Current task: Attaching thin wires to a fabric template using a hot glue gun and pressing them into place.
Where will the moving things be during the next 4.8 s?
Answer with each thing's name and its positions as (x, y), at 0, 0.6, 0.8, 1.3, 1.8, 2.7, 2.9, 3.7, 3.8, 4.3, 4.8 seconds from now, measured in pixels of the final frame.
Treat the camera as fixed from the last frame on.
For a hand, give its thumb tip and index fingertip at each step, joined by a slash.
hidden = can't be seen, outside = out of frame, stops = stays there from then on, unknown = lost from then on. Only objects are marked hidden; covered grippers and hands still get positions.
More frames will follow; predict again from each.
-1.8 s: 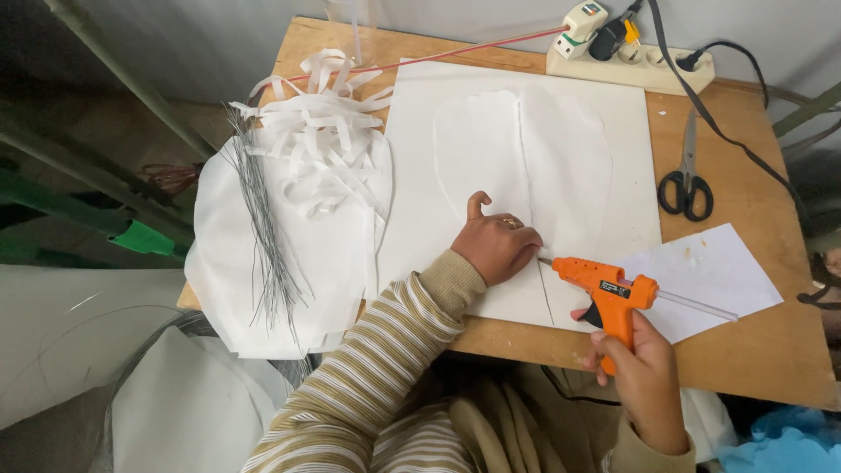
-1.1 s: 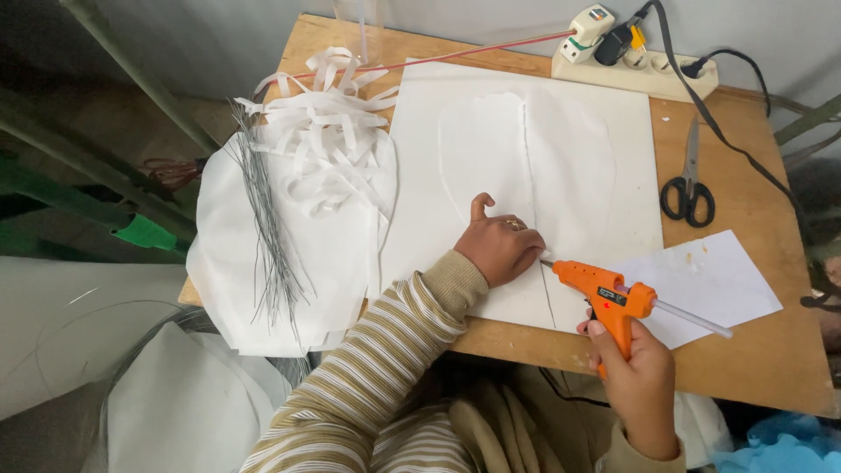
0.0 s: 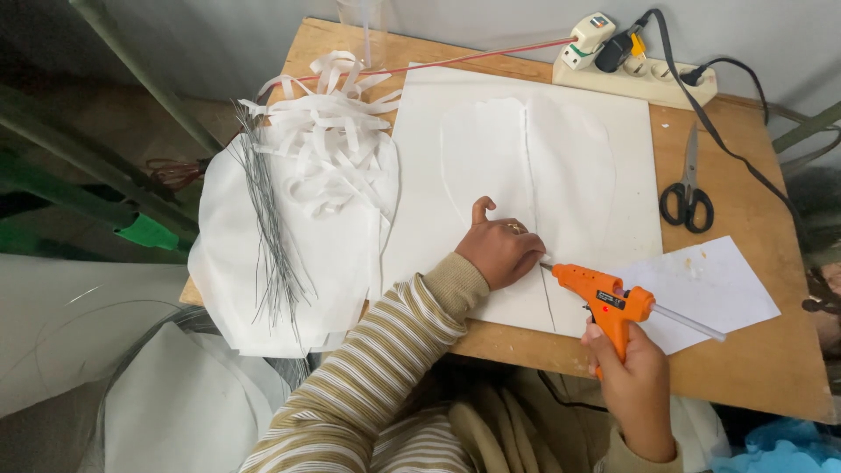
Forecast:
orange hot glue gun: (608, 305) (608, 306) (608, 305) (611, 306) (613, 309) (633, 311) (697, 315) (729, 315) stops
left hand: (536, 250)/(536, 252) (535, 250)/(536, 253) (536, 250)/(535, 252) (536, 251)/(537, 252) (538, 251)/(537, 253) (538, 252)/(539, 252) (529, 251)/(540, 250) (520, 243)/(536, 244) (517, 242)/(537, 245) (523, 248)/(533, 239) (526, 245)/(533, 242)
right hand: (596, 329)/(585, 341) (597, 334)/(587, 347) (595, 333)/(591, 353) (597, 334)/(595, 357) (600, 337)/(600, 362) (617, 338)/(611, 334) (682, 343)/(680, 345) (719, 341)/(729, 384) (727, 343)/(747, 345) (578, 291)/(541, 264) (590, 300)/(553, 269)

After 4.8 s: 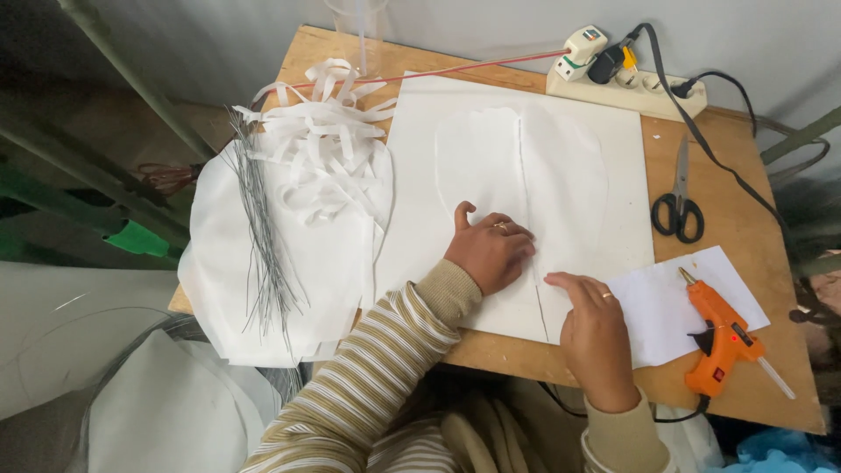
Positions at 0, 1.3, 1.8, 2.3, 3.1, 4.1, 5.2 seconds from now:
left hand: (520, 256)/(527, 252) (528, 287)/(527, 254) (523, 289)/(528, 249) (525, 293)/(532, 250) (522, 293)/(532, 237) (536, 278)/(531, 233) (532, 278)/(529, 234)
right hand: (584, 311)/(547, 279) (562, 305)/(536, 280) (555, 308)/(533, 279) (562, 322)/(545, 264) (589, 305)/(546, 270) (542, 337)/(553, 343) (540, 322)/(543, 330)

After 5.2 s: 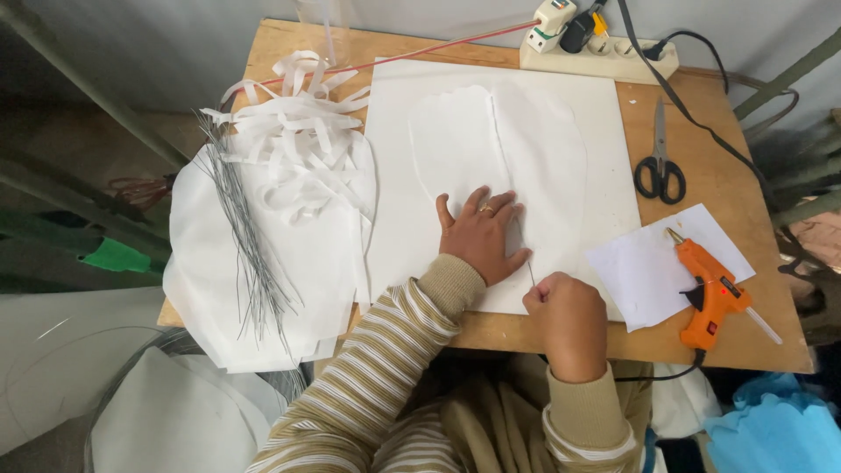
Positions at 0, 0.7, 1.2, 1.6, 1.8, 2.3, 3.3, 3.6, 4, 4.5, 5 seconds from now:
black-handled scissors: (660, 158) (660, 158) (660, 158) (660, 158) (660, 158) (660, 158) (660, 158) (660, 158) (669, 156) (676, 171) (595, 328)
white fabric strip: (360, 267) (360, 267) (360, 267) (360, 267) (360, 267) (360, 267) (350, 258) (351, 260) (356, 261) (382, 282) (461, 282)
left hand: (524, 253)/(517, 210) (528, 257)/(517, 210) (531, 257)/(524, 207) (525, 277)/(531, 236) (533, 308)/(528, 256) (340, 253)/(334, 228) (360, 248)/(335, 264) (348, 240)/(328, 269) (365, 258)/(340, 277) (387, 280)/(359, 249) (470, 282)/(488, 274)
right hand: (536, 296)/(540, 303) (544, 318)/(540, 307) (540, 333)/(538, 314) (614, 341)/(612, 323) (617, 344)/(613, 325) (668, 365)/(654, 368) (673, 367)/(661, 367) (661, 334)/(649, 326) (664, 175)/(681, 178) (676, 179)/(669, 206) (604, 387)/(582, 325)

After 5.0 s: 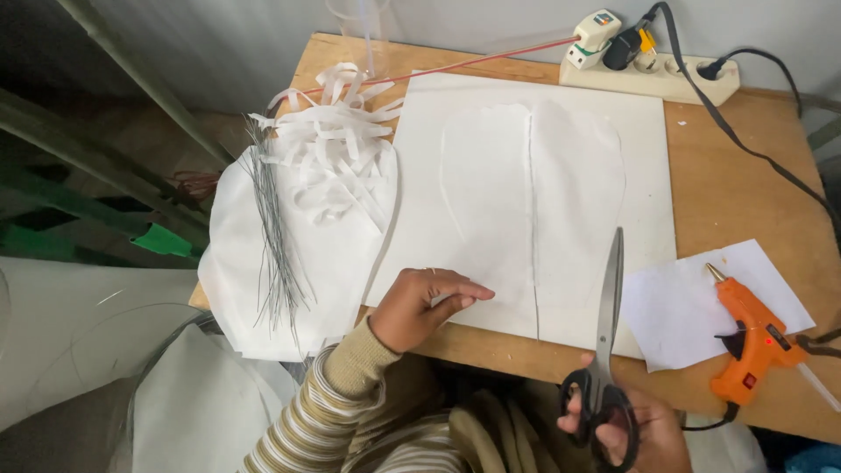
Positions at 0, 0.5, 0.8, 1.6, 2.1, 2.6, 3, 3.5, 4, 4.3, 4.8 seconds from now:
black-handled scissors: (602, 365) (520, 400) (521, 397) (517, 397) (520, 396) (519, 393) (518, 393) (483, 345) (435, 259) (423, 248) (431, 263)
white fabric strip: (460, 301) (467, 313) (467, 333) (461, 336) (464, 332) (463, 333) (462, 333) (364, 280) (371, 274) stops
small white fabric snippet: hidden hidden hidden hidden hidden hidden hidden hidden (391, 232) (455, 278) (454, 274)
left hand: (471, 302)/(489, 295) (468, 336)/(496, 291) (461, 353)/(499, 310) (465, 351)/(484, 336) (467, 347)/(497, 320) (466, 347)/(498, 322) (466, 348)/(496, 323) (372, 263)/(397, 228) (388, 239)/(390, 233) (456, 279)/(455, 269) (459, 279)/(457, 276)
right hand: (603, 430)/(590, 360) (558, 410)/(522, 411) (529, 461)/(521, 404) (521, 456)/(516, 404) (524, 455)/(520, 403) (523, 452)/(522, 401) (522, 453)/(521, 401) (475, 385)/(489, 348) (429, 294)/(446, 267) (434, 291)/(438, 295) (532, 312)/(536, 307)

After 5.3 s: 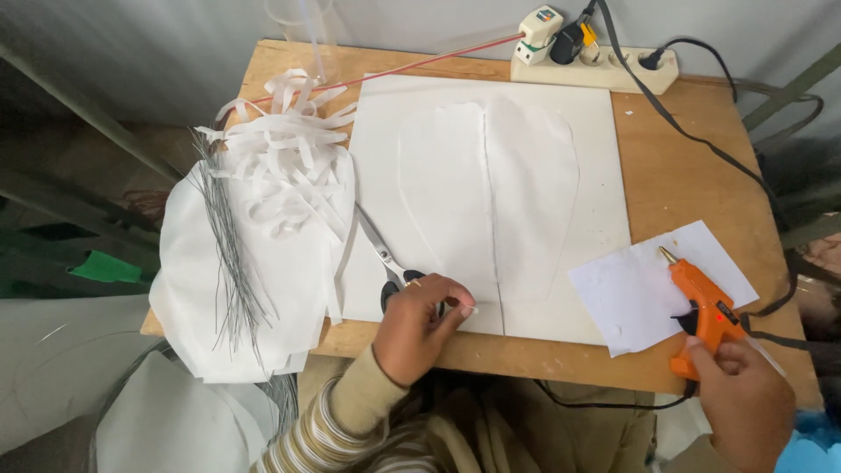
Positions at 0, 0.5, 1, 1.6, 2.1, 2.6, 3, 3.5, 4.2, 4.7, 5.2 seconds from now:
orange hot glue gun: (710, 310) (660, 332) (583, 320) (563, 317) (565, 318) (566, 324) stops
left hand: (462, 307)/(468, 311) (466, 329)/(476, 329) (463, 335)/(474, 330) (465, 331)/(475, 324) (465, 332)/(475, 322) (466, 331)/(478, 312) (465, 330)/(475, 321) (465, 330)/(477, 310) stops
right hand: (694, 339)/(706, 359) (669, 374)/(657, 357) (571, 361)/(561, 329) (557, 336)/(543, 337) (558, 338)/(546, 345) (559, 345)/(548, 350) (561, 345)/(552, 363) (559, 344)/(555, 365) (558, 344)/(555, 363) (557, 347)/(561, 371) (559, 350)/(567, 374)

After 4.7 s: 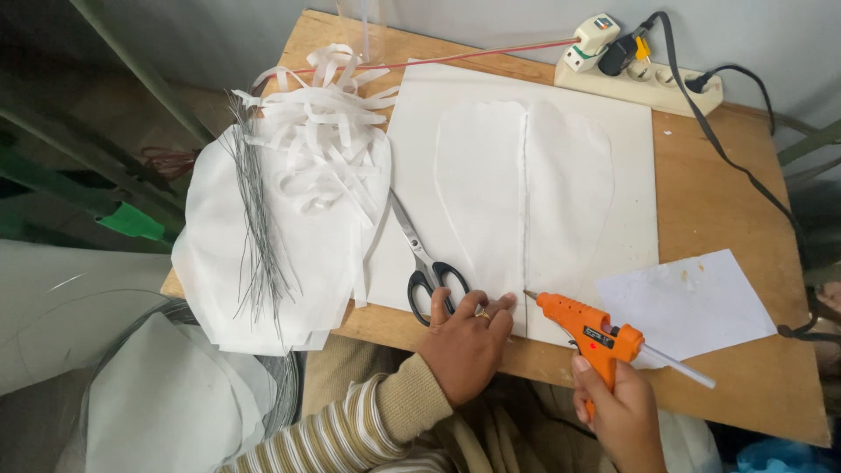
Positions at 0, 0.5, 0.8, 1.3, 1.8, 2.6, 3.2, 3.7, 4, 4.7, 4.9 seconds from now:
orange hot glue gun: (595, 340) (597, 342) (597, 342) (597, 339) (596, 341) (600, 348) (724, 341) (714, 331) (716, 333) stops
left hand: (490, 331)/(503, 311) (491, 332)/(505, 307) (491, 331)/(502, 315) (490, 332)/(503, 311) (493, 332)/(505, 307) (491, 331)/(507, 303) (513, 303)/(514, 302) (504, 299)/(489, 284) (506, 307)/(489, 298) (505, 318)/(503, 303) (499, 322)/(503, 304)
right hand: (579, 359)/(580, 382) (581, 362)/(586, 387) (579, 362)/(594, 397) (583, 359)/(570, 375) (579, 360)/(589, 397) (586, 366)/(588, 398) (721, 356)/(696, 370) (707, 344)/(712, 394) (688, 334)/(694, 332) (534, 299)/(533, 300) (535, 289)/(535, 296)

